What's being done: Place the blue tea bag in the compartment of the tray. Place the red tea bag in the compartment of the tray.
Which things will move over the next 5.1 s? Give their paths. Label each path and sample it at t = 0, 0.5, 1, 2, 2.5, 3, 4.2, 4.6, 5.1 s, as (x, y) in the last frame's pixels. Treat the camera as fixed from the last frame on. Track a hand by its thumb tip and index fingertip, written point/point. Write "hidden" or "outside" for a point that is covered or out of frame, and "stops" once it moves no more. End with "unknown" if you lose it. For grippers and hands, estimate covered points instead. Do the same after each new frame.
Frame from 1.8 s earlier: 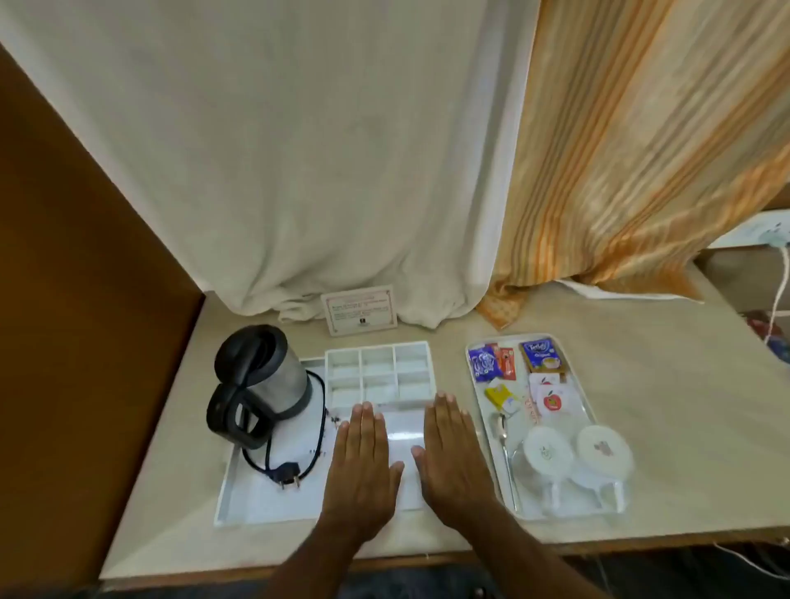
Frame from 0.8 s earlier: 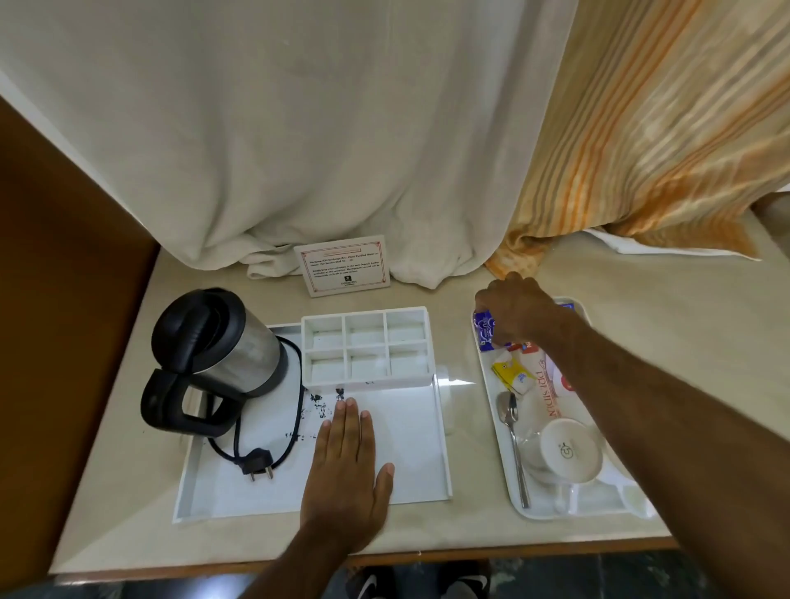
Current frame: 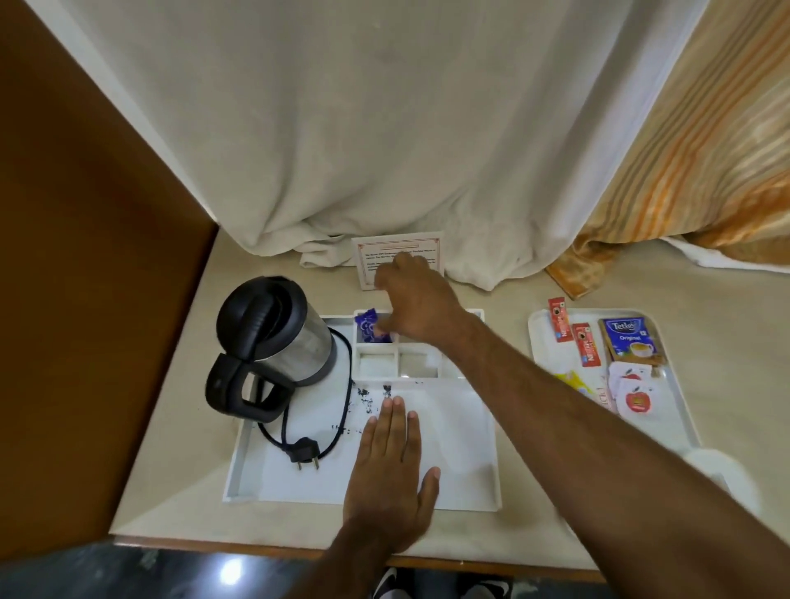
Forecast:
red coffee sachets: (574, 333) (559, 321) (546, 332) (439, 295) (424, 324) stops
blue Tetley tea bags: (630, 340) (630, 340) (630, 340) (630, 340) (630, 340) (622, 338) (624, 355) (623, 358) (526, 303)
right hand: (377, 327)/(381, 281) (570, 336)/(585, 312) (577, 337)/(589, 311) (432, 295)/(433, 294) (532, 292)/(539, 266) (642, 356)/(615, 325) (640, 371)/(630, 341) (637, 379)/(637, 353) (520, 329)/(532, 311)

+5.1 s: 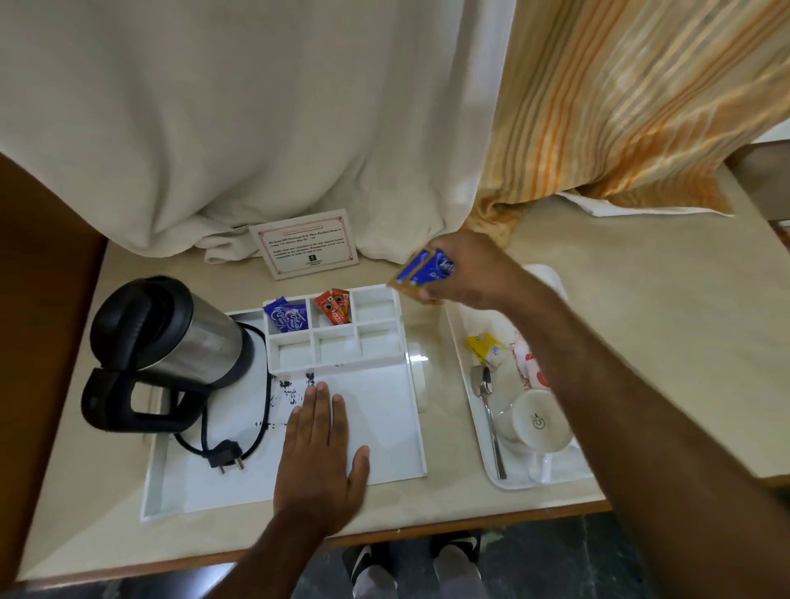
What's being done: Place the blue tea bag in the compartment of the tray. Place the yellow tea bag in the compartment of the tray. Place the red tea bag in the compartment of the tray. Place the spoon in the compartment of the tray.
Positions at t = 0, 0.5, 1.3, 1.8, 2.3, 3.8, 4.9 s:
blue Tetley tea bags: (423, 270) (362, 291) (374, 302) stops
yellow sachets: (485, 347) (483, 345) (480, 342) (284, 345) (294, 348) stops
metal spoon: (490, 420) (490, 420) (490, 420) (490, 420) (490, 420) (491, 433) (401, 417)
right hand: (423, 297)/(432, 278) (371, 303)/(367, 281) (493, 350)/(480, 336) (301, 337)/(293, 331) (501, 311)/(483, 281) (482, 385)/(482, 371) (445, 373)/(449, 353)

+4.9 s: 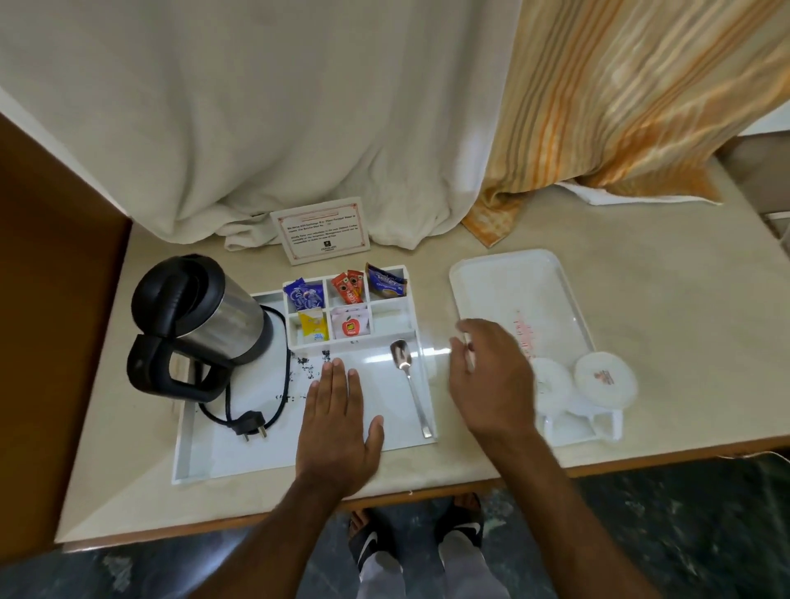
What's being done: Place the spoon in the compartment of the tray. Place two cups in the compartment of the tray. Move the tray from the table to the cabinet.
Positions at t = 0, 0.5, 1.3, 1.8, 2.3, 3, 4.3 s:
blue-purple sachets: (305, 295) (305, 295) (305, 295) (305, 295) (304, 297) (216, 458) outside
red coffee sachets: (348, 287) (348, 287) (348, 287) (348, 287) (347, 287) (286, 426) outside
blue Tetley tea bags: (386, 283) (386, 283) (386, 283) (386, 283) (387, 283) (347, 404) outside
yellow sachets: (314, 325) (314, 325) (314, 325) (314, 325) (312, 327) (242, 500) outside
white sachets with red logo: (351, 324) (351, 324) (351, 324) (351, 324) (351, 324) (305, 477) outside
metal spoon: (412, 387) (412, 387) (412, 387) (412, 387) (422, 395) (441, 564) outside
white cup with dark mark: (549, 388) (550, 392) (316, 380) (322, 383) (324, 384) (277, 580) outside
white cup with red logo: (602, 383) (591, 383) (367, 376) (380, 377) (389, 379) (376, 522) outside
white tray with compartments: (305, 378) (305, 378) (305, 378) (308, 375) (314, 378) (270, 557) outside
left hand: (378, 416)/(349, 369) (578, 426)/(521, 349) (327, 408)/(308, 354) (172, 421)/(174, 438) (201, 400)/(193, 398) outside outside
right hand: (457, 341)/(460, 323) (578, 410)/(588, 343) (354, 400)/(363, 335) (422, 348)/(425, 346) (411, 339)/(424, 352) (401, 481)/(419, 494) outside

